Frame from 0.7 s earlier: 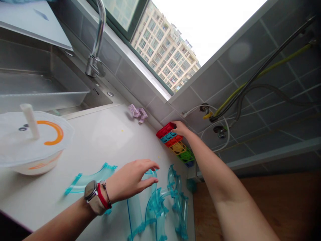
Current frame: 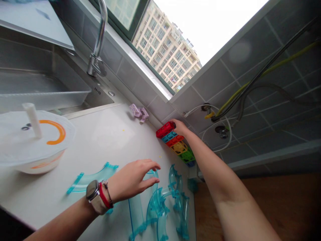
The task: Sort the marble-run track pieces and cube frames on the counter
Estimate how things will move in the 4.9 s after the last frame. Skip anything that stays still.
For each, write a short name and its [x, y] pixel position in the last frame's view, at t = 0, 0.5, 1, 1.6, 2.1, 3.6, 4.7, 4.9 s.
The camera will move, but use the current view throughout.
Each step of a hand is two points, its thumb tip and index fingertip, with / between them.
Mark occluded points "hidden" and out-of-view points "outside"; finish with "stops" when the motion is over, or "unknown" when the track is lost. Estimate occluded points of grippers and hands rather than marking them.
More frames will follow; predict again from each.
left hand: [159, 180]/[161, 172] [159, 181]/[161, 172] [159, 182]/[161, 173] [157, 181]/[159, 172] [156, 180]/[158, 172] [141, 232]/[143, 222] [130, 209]/[121, 221] [130, 213]/[121, 226]
right hand: [173, 130]/[169, 122] [168, 129]/[168, 123] [171, 129]/[170, 122] [169, 130]/[170, 122] [168, 133]/[171, 122] outside outside outside

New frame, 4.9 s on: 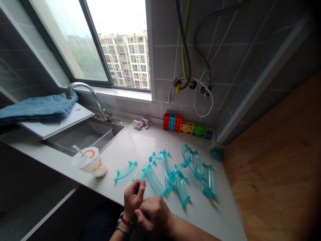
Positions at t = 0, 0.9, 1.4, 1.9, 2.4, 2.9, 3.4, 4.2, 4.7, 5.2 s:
straight teal track piece: [142, 173] [142, 173] [142, 173] [144, 174] [142, 174] [142, 182] [134, 179] [148, 189] [150, 193] [146, 190]
straight teal track piece: [154, 181] [154, 181] [154, 181] [154, 181] [154, 180] [161, 188] [159, 191] [157, 197] [157, 196] [155, 191]
left hand: [144, 182]/[144, 191] [142, 182]/[138, 173] [141, 182]/[139, 174] [141, 184]/[141, 175] [137, 180]/[134, 177] [134, 181]/[132, 182] [129, 183]/[127, 189] [147, 193]/[147, 192] [148, 193]/[147, 191] [153, 199]/[150, 190]
right hand: [136, 215]/[143, 220] [139, 209]/[141, 212] [151, 193]/[145, 186] [153, 192]/[149, 176] [153, 187]/[152, 171] [155, 184]/[160, 165] [154, 189]/[157, 168] [161, 176]/[162, 171] [159, 179]/[161, 169] [147, 194]/[150, 183]

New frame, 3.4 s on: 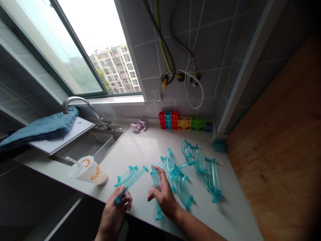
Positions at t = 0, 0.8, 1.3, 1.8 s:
straight teal track piece: [132, 183] [147, 192] [148, 196] [145, 193]
straight teal track piece: [157, 193] [156, 199] [154, 199] [153, 194]
left hand: [125, 188]/[125, 194] [144, 196]/[145, 195] [145, 197]/[146, 194] [151, 202]/[150, 193]
right hand: [151, 192]/[154, 169] [157, 177]/[159, 172] [153, 181]/[157, 169] [141, 198]/[147, 185]

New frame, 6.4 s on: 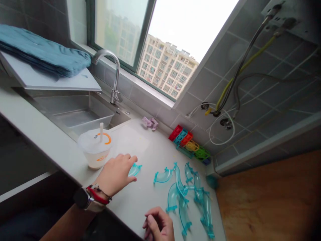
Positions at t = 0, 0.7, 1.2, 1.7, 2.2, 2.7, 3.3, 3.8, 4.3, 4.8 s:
curved teal track piece: [133, 171] [138, 163] [138, 162] [145, 168] [148, 171] [153, 173] [154, 169] [153, 166] [150, 164] [148, 163]
curved teal track piece: [163, 177] [161, 178] [157, 168] [153, 177] [153, 177] [157, 175] [158, 171] [158, 167] [155, 165] [151, 164]
left hand: [134, 177]/[136, 167] [142, 160]/[139, 151] [142, 160]/[142, 155] [149, 171]/[150, 166] [152, 175]/[153, 169] [148, 189]/[152, 167] [148, 189]/[152, 165] [149, 185]/[150, 161] [150, 183]/[149, 161] [148, 181]/[148, 161]

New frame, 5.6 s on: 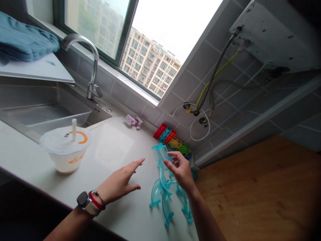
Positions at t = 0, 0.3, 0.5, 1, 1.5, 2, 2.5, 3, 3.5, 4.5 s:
curved teal track piece: [161, 155] [163, 142] [158, 138] [152, 135] [151, 140] [153, 144] [153, 144] [152, 140] stops
curved teal track piece: [164, 155] [164, 143] [159, 138] [153, 136] [152, 141] [154, 145] [154, 145] [153, 142] stops
left hand: [138, 187]/[145, 160] [133, 183]/[142, 171] [134, 179]/[140, 169] [135, 172]/[138, 168] stops
right hand: [164, 161]/[166, 154] [164, 145]/[166, 143] [158, 140]/[161, 138] [155, 136]/[157, 135] [157, 142]/[152, 138] [160, 142]/[152, 141] [153, 139]/[159, 144] [153, 139]/[156, 138] [155, 140]/[156, 137] [162, 152]/[165, 150]

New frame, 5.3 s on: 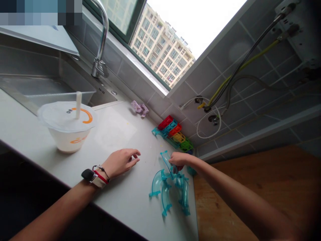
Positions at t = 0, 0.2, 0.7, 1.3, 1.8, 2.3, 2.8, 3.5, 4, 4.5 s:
curved teal track piece: [168, 165] [171, 163] [170, 165] [169, 164] [173, 161] [173, 152] [183, 166] [191, 176] [196, 188] [193, 188]
left hand: [139, 159]/[140, 158] [139, 159]/[140, 158] [148, 168]/[149, 166] [173, 188]/[174, 179] [172, 195]/[170, 191] [165, 168]/[162, 166] [157, 176]/[156, 172] [159, 171]/[156, 171] [165, 191]/[159, 190] [174, 187]/[167, 179]
right hand: [170, 165]/[172, 168] [173, 162]/[176, 166] [173, 159]/[178, 164] [170, 161]/[176, 165] [174, 156]/[181, 162] [172, 147]/[178, 154] [183, 162]/[178, 170] [189, 171]/[186, 179] [198, 184]/[192, 191] [194, 185]/[188, 190]

